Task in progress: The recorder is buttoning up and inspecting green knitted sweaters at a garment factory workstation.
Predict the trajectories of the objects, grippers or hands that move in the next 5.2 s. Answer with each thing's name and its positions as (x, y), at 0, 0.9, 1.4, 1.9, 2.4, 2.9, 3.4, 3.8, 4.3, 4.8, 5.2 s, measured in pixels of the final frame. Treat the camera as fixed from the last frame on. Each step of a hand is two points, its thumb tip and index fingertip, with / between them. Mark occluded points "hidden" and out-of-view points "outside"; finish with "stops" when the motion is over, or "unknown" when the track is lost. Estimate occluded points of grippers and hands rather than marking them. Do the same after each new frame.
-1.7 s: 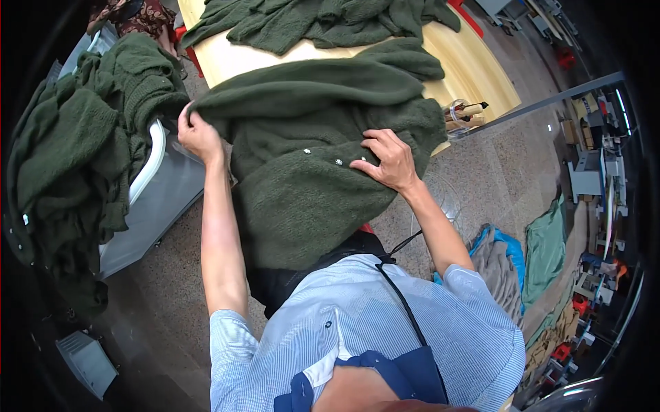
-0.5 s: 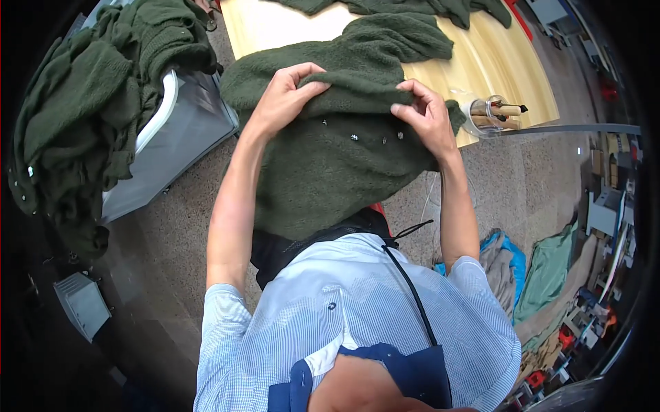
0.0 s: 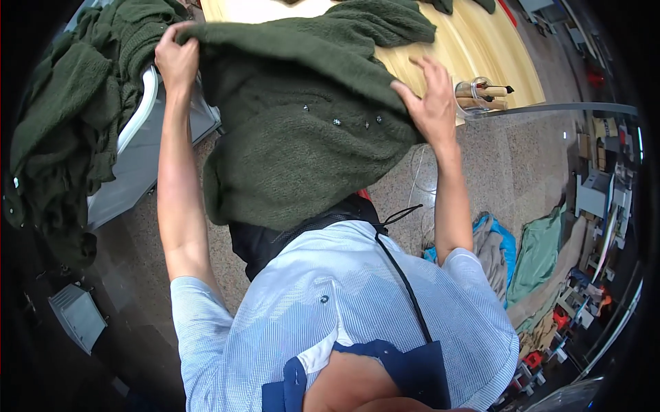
green knitted sweater with buttons: (307, 108) (338, 106) (316, 109) (309, 112) (308, 114) (307, 114) (309, 115) (312, 113) (316, 115) (310, 109) (302, 105)
left hand: (196, 33)/(198, 22) (296, 61)/(300, 25) (368, 81)/(368, 74) (357, 84)/(361, 72) (358, 81)/(360, 74) (362, 57)/(362, 53) (367, 55)/(359, 52) (380, 62)/(372, 53) (372, 48)/(371, 48) (385, 92)/(379, 85) (380, 94)/(378, 85)
right hand: (401, 81)/(419, 57) (409, 60)/(408, 50) (378, 81)/(380, 72) (369, 85)/(365, 82) (369, 77)/(368, 78) (386, 94)/(390, 85) (387, 102)/(390, 94) (390, 125)/(388, 110) (390, 129)/(391, 114) (390, 103)/(397, 96) (395, 97)/(395, 93)

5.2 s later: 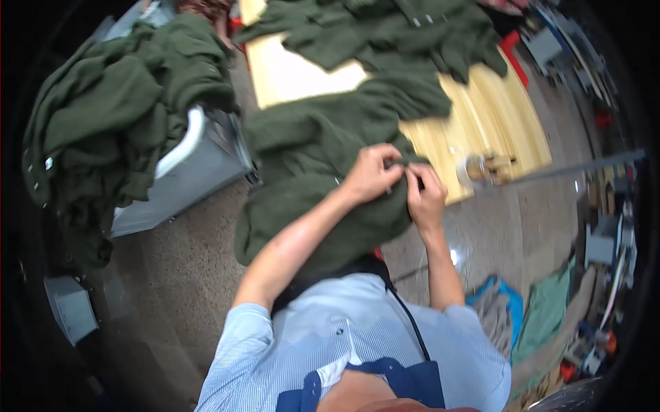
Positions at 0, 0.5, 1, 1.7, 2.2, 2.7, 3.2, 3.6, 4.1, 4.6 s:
green knitted sweater with buttons: (330, 173) (320, 174) (317, 174) (316, 174) (318, 174) (314, 172) (328, 167) (342, 177) (341, 174) (335, 175)
left hand: (398, 167)/(397, 159) (393, 165)/(391, 158) (388, 165)/(386, 159) (394, 179)/(392, 167) (390, 176)/(391, 168) (390, 172)/(390, 168) (373, 169)/(379, 162) (371, 166)/(368, 161) (379, 169)/(378, 159) (380, 168)/(382, 162)
right hand: (411, 171)/(411, 167) (404, 168)/(406, 165) (397, 172)/(396, 166) (401, 175)/(406, 162) (396, 178)/(398, 173) (400, 170)/(401, 169) (416, 161)/(414, 157) (406, 186)/(408, 178) (393, 191)/(390, 178) (388, 180)/(395, 164)

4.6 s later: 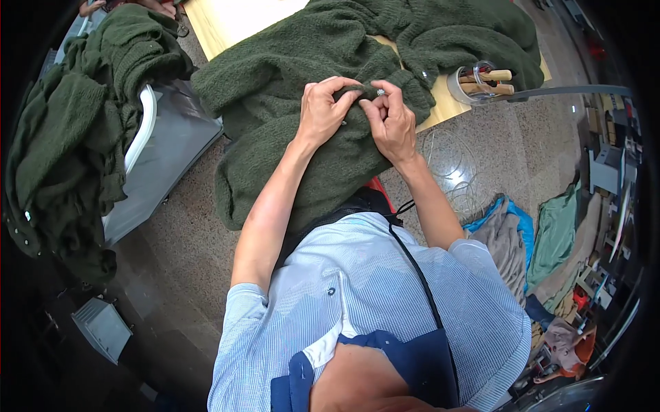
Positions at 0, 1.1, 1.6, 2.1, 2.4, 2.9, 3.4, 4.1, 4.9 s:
left hand: (355, 92)/(357, 84) (357, 96)/(358, 88) (359, 96)/(357, 88) (359, 98)/(357, 89) (358, 96)/(356, 89) (357, 97)/(358, 88) (356, 99)/(358, 90) (362, 105)/(361, 93) (355, 106)/(358, 95)
right hand: (367, 103)/(371, 84) (368, 92)/(371, 88) (368, 91)/(369, 88) (374, 121)/(371, 112) (374, 119)/(372, 111) (369, 112)/(368, 105) (369, 104)/(368, 98) (370, 106)/(365, 100) (371, 107)/(366, 93)

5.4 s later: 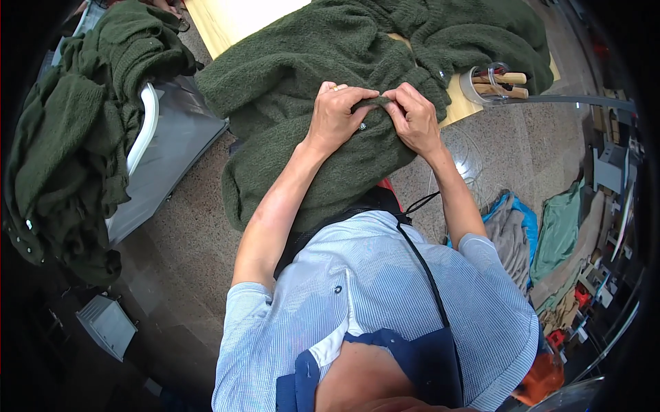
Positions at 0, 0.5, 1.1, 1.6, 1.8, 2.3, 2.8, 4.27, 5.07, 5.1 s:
green knitted sweater with buttons: (312, 109) (312, 109) (313, 107) (330, 100) (337, 87) (327, 100) (314, 101) (316, 97) (319, 95) (320, 93)
left hand: (370, 105)/(375, 92) (369, 102)/(374, 92) (366, 102)/(371, 95) (369, 94)/(368, 94) (365, 95)/(369, 86) (334, 89)/(335, 83) (346, 94)/(342, 84) (351, 110)/(352, 104) stops
right hand: (389, 101)/(388, 93) (390, 100)/(390, 92) (389, 96)/(389, 90) (387, 98)/(385, 92) (383, 97)/(384, 88) (405, 89)/(398, 80) (373, 117)/(369, 105) (362, 119)/(360, 110) stops

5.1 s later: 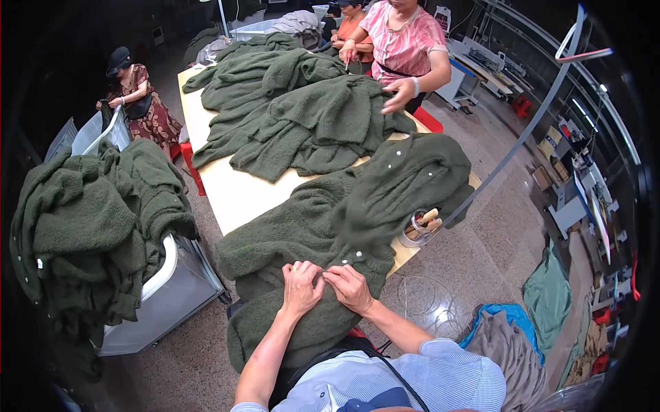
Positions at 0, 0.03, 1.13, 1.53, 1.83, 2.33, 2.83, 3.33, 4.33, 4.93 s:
left hand: (322, 276)/(320, 272) (321, 276)/(319, 272) (320, 276)/(320, 271) (319, 273)/(320, 268) (320, 274)/(319, 269) (319, 276)/(317, 271) (319, 263)/(317, 261) (317, 266)/(317, 264) (327, 264)/(324, 259) (322, 262)/(324, 262)
right hand: (331, 281)/(328, 273) (331, 280)/(328, 273) (329, 278)/(328, 272) (329, 279)/(328, 272) (330, 278)/(328, 272) (329, 284)/(326, 278) (327, 265)/(325, 254) (331, 252)/(329, 256) (333, 258)/(333, 259) (333, 250)/(330, 256)

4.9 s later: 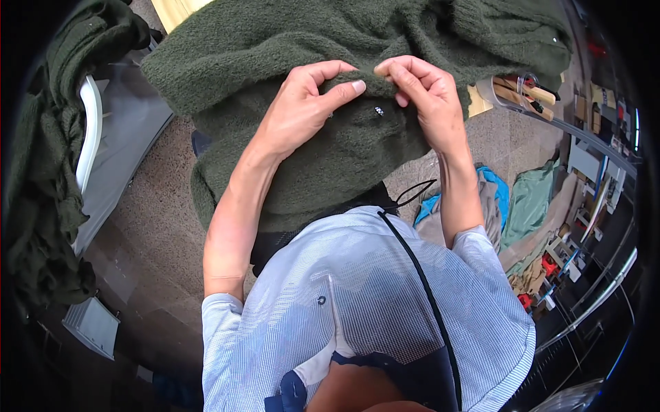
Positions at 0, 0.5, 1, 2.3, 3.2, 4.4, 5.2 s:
green knitted sweater with buttons: (301, 87) (304, 88) (307, 92) (308, 98) (320, 100) (323, 103) (310, 96)
left hand: (363, 85)/(362, 81) (375, 90)/(369, 75) (372, 87)/(370, 81) (305, 119)/(310, 111) (255, 125)/(265, 110) (269, 113)/(279, 100) (359, 94)/(368, 78)
right hand: (389, 67)/(376, 72) (386, 82)/(378, 79) (393, 62)/(382, 64) (410, 98)/(409, 80) (437, 90)/(447, 85) (465, 77)/(464, 69) (469, 82)/(471, 72)

